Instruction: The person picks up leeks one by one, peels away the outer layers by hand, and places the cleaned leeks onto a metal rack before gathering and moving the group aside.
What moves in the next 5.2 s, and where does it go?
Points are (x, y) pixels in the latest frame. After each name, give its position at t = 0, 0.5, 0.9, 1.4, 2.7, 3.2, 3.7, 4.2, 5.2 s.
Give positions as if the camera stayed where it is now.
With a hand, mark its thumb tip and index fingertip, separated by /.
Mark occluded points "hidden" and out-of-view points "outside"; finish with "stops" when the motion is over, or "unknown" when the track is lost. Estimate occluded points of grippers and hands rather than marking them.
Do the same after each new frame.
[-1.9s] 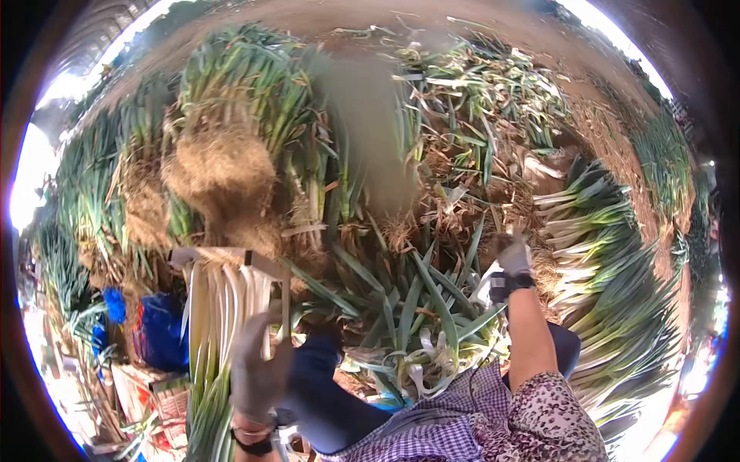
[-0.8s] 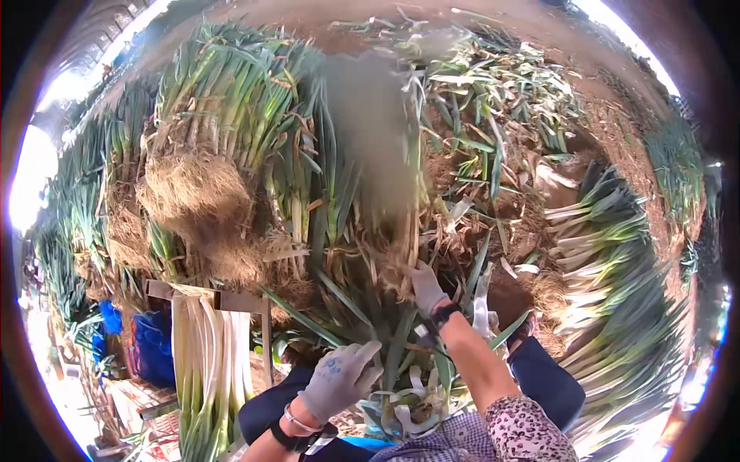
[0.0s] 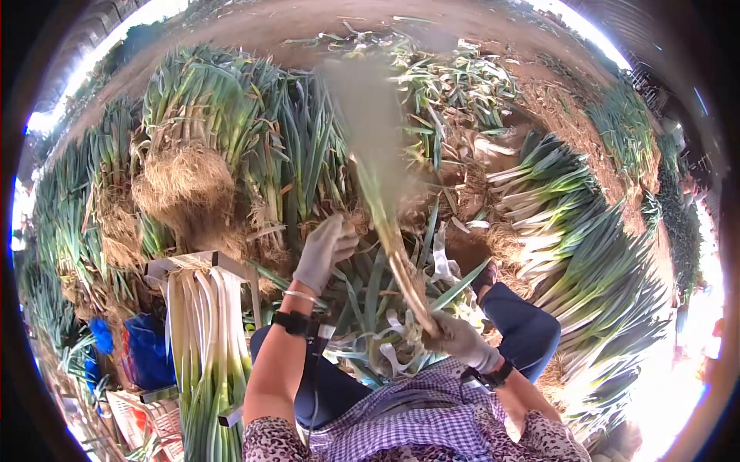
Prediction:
leek with green leaves and white stalk: (377, 202) (295, 226) (297, 239) (265, 239) (258, 256) (270, 235) (277, 241) (265, 250) (263, 199)
left hand: (337, 219)/(347, 220) (300, 224)/(308, 214) (284, 235)/(287, 224) (259, 228)/(263, 220) (250, 229)/(258, 218) (271, 231)/(283, 225) (259, 223)/(266, 223) (257, 230)/(262, 217) (256, 160)/(255, 167)
right hand: (424, 344)/(422, 323) (321, 267)/(328, 243) (298, 269)/(306, 250) (367, 301)/(364, 295) (332, 308)/(334, 282) (284, 247)/(292, 209) (358, 276)/(355, 278) (354, 288)/(348, 288) (400, 334)/(395, 325)

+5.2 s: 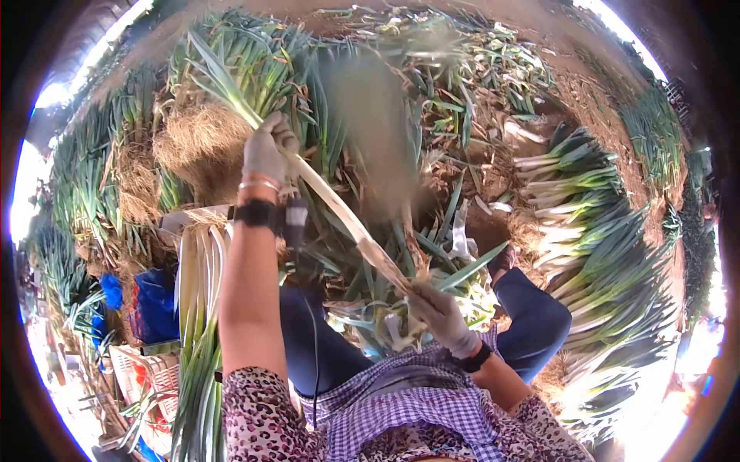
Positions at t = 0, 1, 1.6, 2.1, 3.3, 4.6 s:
leek with green leaves and white stalk: (283, 150) (274, 200) (290, 212) (302, 232) (344, 196) (199, 346)
left hand: (280, 114)/(278, 121) (365, 207)/(370, 206) (324, 195)/(334, 194) (317, 210)/(324, 215) (399, 181)/(414, 178) (202, 403)/(178, 390)
right hand: (411, 303)/(406, 294) (387, 227)/(392, 231) (435, 248)/(433, 243) (439, 261)/(437, 249) (410, 264)/(412, 229) (385, 239)/(377, 239)

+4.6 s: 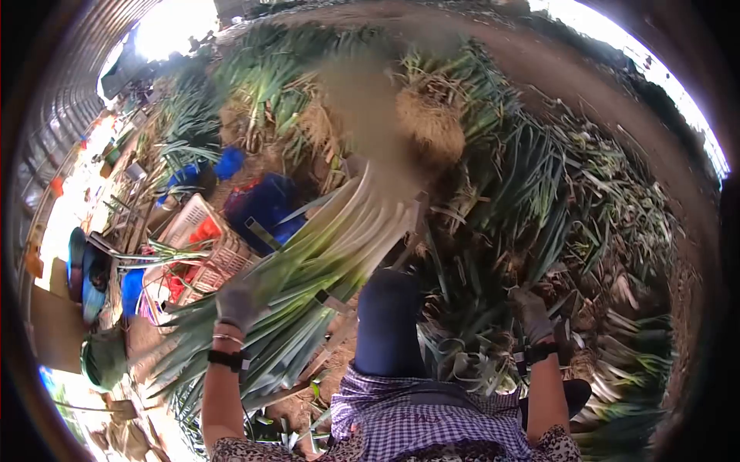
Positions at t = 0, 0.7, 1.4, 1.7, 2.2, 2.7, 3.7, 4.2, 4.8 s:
thick leek with broad green leaves: hidden (529, 279) (526, 292) (539, 287) (511, 233) (479, 202) (489, 190) (494, 205) (516, 202)
left hand: (269, 302)/(258, 275) (303, 273)/(303, 259) (312, 243)/(309, 237) (476, 215)/(475, 210) (520, 238)/(527, 229) (487, 209)/(488, 201) (497, 199)/(495, 185) (513, 223)/(509, 205) (520, 219)/(520, 191)
right hand: (517, 296)/(511, 293) (522, 327)/(521, 327) (511, 305)/(510, 310) (530, 301)/(530, 301) (513, 291)/(519, 277) (497, 286)/(502, 279) (515, 315)/(522, 313) (499, 260)/(501, 261) (494, 256)/(491, 258)

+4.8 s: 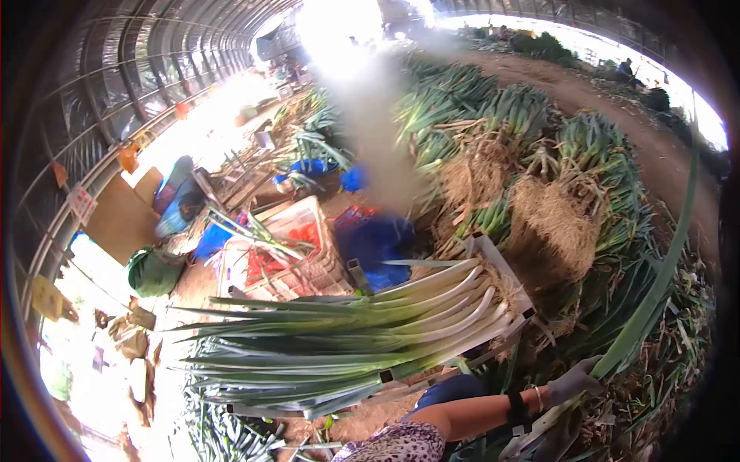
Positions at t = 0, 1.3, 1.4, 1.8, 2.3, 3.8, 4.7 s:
thick leek with broad green leaves: (607, 364) (589, 371) (591, 378) (585, 375) (592, 388) (587, 393) (607, 323)
left hand: (600, 390)/(616, 357) (595, 375)/(607, 370) (602, 380)/(612, 375) (598, 370)/(605, 362) (606, 387)/(614, 387) (595, 376)/(601, 389) (594, 375)/(595, 363)
right hand: (558, 405)/(554, 405) (575, 415)/(587, 403) (575, 399)/(588, 383) (570, 410)/(570, 409) (568, 411)/(582, 401) (525, 430)/(520, 431) (531, 430)/(532, 424)

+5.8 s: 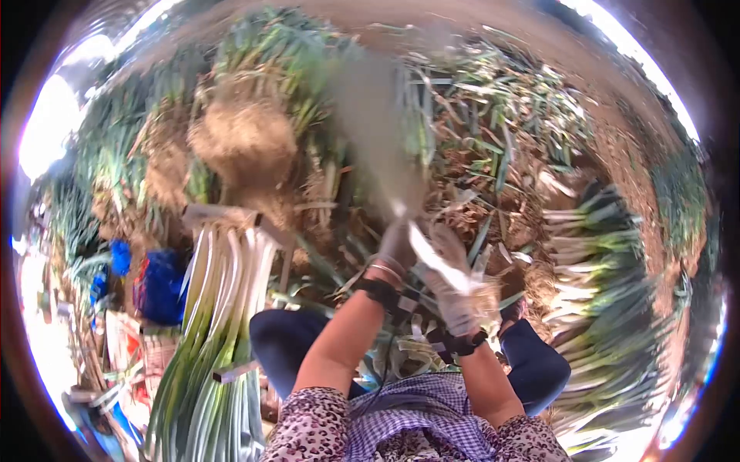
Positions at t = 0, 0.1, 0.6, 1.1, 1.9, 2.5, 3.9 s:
thick leek with broad green leaves: (393, 199) (395, 199) (503, 265) (165, 251) (204, 344) (214, 359) (225, 381)
left hand: (408, 205)/(420, 213) (431, 239)/(433, 247) (482, 301)/(489, 286) (133, 318)/(130, 311) (199, 370)/(191, 362) (192, 352)/(185, 331) (190, 354)/(183, 335)
right hand: (424, 273)/(433, 249) (451, 269)/(451, 256) (690, 313)/(708, 292) (423, 200)/(413, 175) (373, 327)/(381, 314) (227, 210)/(236, 202) (226, 210)/(236, 208)

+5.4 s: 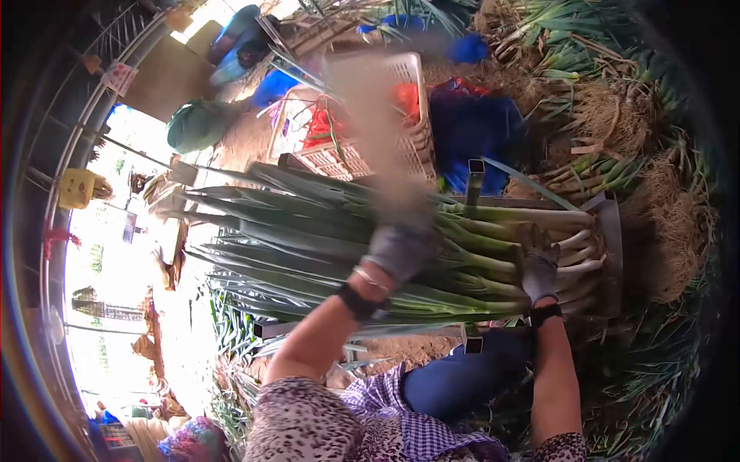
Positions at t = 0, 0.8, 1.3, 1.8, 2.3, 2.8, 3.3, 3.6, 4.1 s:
leek with dirty stalk and fanned leaves: hidden hidden hidden (619, 404) (609, 432) outside (605, 424) (625, 429) (609, 421)
left hand: (426, 239)/(428, 212) (394, 227)/(385, 206) (568, 333)/(574, 296) (584, 448)/(592, 443) (585, 452)/(590, 448) outside (619, 434)/(623, 425) outside/(641, 449) (623, 447)/(630, 436)
right hand: (516, 250)/(525, 228) (515, 235)/(527, 210) (560, 378)/(573, 373) (590, 410)/(588, 406) (572, 437)/(568, 435) outside (582, 452)/(594, 445) outside (565, 452)/(580, 447)

